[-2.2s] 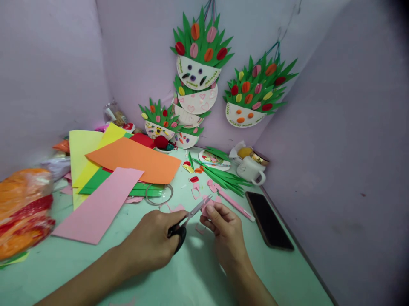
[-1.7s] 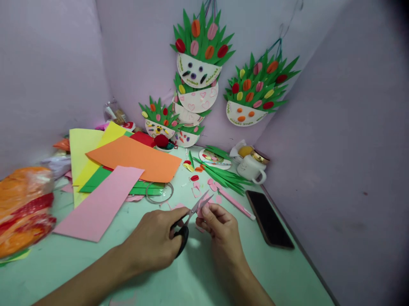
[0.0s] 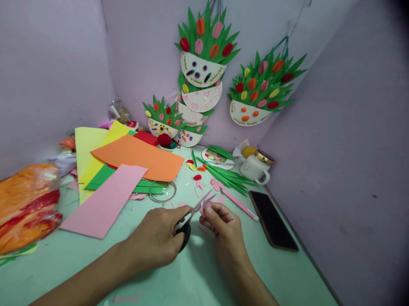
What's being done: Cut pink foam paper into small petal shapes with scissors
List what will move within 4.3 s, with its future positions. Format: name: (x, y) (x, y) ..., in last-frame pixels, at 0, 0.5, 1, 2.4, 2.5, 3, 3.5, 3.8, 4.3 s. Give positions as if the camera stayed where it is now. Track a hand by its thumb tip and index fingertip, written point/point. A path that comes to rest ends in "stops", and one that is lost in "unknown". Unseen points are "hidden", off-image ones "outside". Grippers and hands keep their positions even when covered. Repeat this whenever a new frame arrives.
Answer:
black-handled scissors: (190, 216) (189, 216) (181, 206) (194, 221) (194, 221) (193, 221) (193, 221) stops
small pink foam piece: (206, 207) (207, 206) (209, 204) (216, 208) (216, 208) (215, 208) (214, 208) (214, 208) (216, 205)
left hand: (180, 230)/(187, 229) (179, 230)/(187, 228) (182, 217)/(185, 215) (188, 234)/(194, 231) (187, 235)/(194, 231) (187, 234)/(193, 233) (186, 235)/(189, 236) (185, 236)/(189, 239) (184, 233)/(194, 230)

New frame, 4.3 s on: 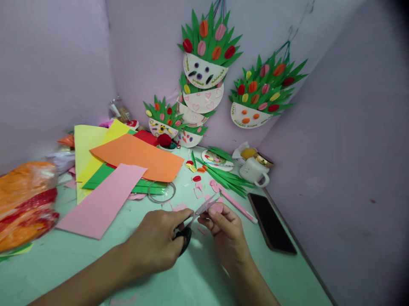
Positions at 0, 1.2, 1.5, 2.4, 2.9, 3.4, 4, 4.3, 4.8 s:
black-handled scissors: (190, 221) (190, 219) (189, 219) (179, 202) (184, 206) (188, 214) (192, 222) stops
small pink foam piece: (216, 207) (218, 205) (219, 204) (211, 209) (192, 220) (200, 214) (207, 209) stops
left hand: (183, 234)/(193, 232) (179, 233)/(192, 231) (177, 233)/(190, 231) (184, 220)/(187, 211) (192, 225)/(190, 208) unknown
right hand: (211, 208)/(212, 213) (213, 207)/(212, 210) (214, 206)/(212, 209) (206, 211)/(206, 216) (188, 223)/(190, 227) (198, 213)/(199, 216) (208, 208)/(208, 212) stops

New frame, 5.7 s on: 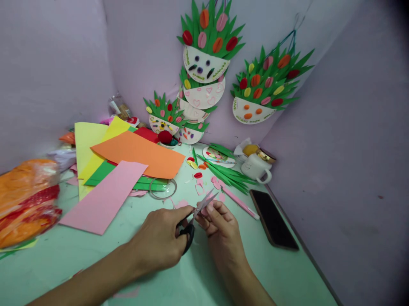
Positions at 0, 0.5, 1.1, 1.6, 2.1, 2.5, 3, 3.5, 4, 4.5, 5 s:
left hand: (185, 232)/(187, 233) (186, 230)/(191, 230) (177, 228)/(190, 221) (173, 226)/(187, 224) (173, 227)/(189, 224) (172, 227)/(187, 224) (172, 227)/(189, 222) (171, 227)/(181, 228) (176, 228)/(190, 223) (178, 229)/(191, 226) (174, 228)/(184, 229)

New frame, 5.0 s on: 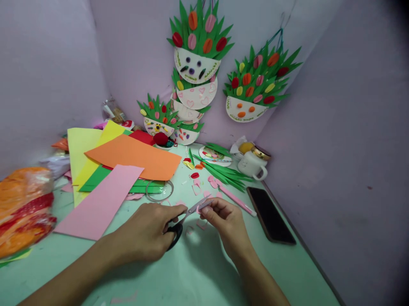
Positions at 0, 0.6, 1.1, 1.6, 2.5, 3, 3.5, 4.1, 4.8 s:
black-handled scissors: (183, 218) (180, 217) (169, 197) (171, 202) (151, 182) (171, 200) (177, 204) (183, 209) (181, 208)
small pink foam piece: (203, 207) (204, 211) (214, 200) (206, 202) hidden hidden (208, 202) stops
small pink foam piece: (180, 202) (180, 202) (180, 202) (180, 202) (178, 208) (204, 204) (192, 219) (192, 220) (197, 215)
left hand: (171, 230)/(181, 230) (166, 229)/(182, 225) (181, 209)/(177, 193) (187, 206)/(182, 196) (164, 193)/(164, 177) (186, 214)/(181, 195) unknown
right hand: (201, 209)/(200, 210) (198, 213)/(201, 213) (215, 203)/(217, 199) (212, 201)/(209, 204) (180, 213)/(176, 210) (200, 204)/(198, 205) (194, 218)/(195, 223) (190, 223)/(194, 224) (194, 219)/(194, 224)

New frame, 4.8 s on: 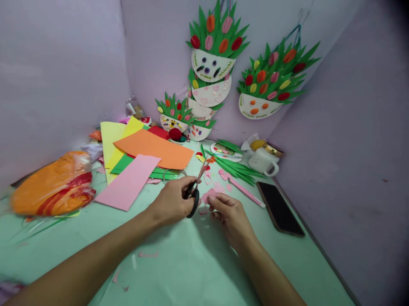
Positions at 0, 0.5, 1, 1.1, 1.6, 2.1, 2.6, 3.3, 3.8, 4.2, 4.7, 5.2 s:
black-handled scissors: (195, 189) (202, 201) (202, 200) (201, 200) (201, 199) (201, 199) (200, 200) (200, 200) (194, 186) (194, 188) (205, 203) (205, 202)
small pink foam piece: (208, 197) (218, 194) (217, 193) (217, 193) (217, 193) (217, 193) (219, 193) (220, 194) (208, 202) (209, 199) (234, 185) (230, 184)
left hand: (199, 200)/(202, 188) (196, 210)/(201, 208) (197, 210)/(203, 210) (197, 210)/(203, 209) (195, 209)/(202, 209) (193, 209)/(202, 209) (192, 208)/(202, 208) (190, 209)/(199, 213) (202, 200)/(201, 184) (204, 199)/(202, 184) (201, 213)/(208, 211) (198, 213)/(206, 211)
right hand: (207, 197)/(207, 202) (217, 191)/(217, 198) (217, 191)/(216, 197) (216, 191)/(216, 197) (217, 190)/(216, 196) (217, 190)/(216, 194) (219, 190)/(218, 191) (221, 188)/(220, 191) (201, 203)/(203, 205) (204, 199)/(203, 202) (227, 185)/(227, 189) (225, 187)/(225, 191)

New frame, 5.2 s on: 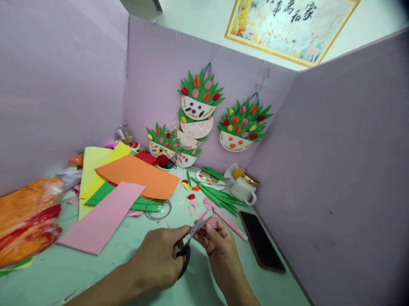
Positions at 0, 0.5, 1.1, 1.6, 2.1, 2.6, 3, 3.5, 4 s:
black-handled scissors: (189, 241) (187, 240) (187, 238) (187, 240) (178, 220) (181, 225) (189, 243) stops
small pink foam piece: (212, 223) (212, 224) (212, 223) (212, 223) (203, 228) (194, 236) (213, 224) stops
left hand: (182, 254)/(190, 251) (180, 254)/(190, 251) (180, 251)/(193, 242) (179, 252)/(189, 249) (184, 238)/(186, 224) (188, 241)/(188, 225) (184, 257)/(193, 247) (183, 258)/(190, 251) (183, 256)/(190, 253)
right hand: (208, 223)/(208, 228) (207, 224)/(208, 229) (206, 223)/(207, 224) (207, 224)/(208, 226) (201, 229)/(201, 232) (190, 235)/(191, 240) (209, 224)/(210, 227) stops

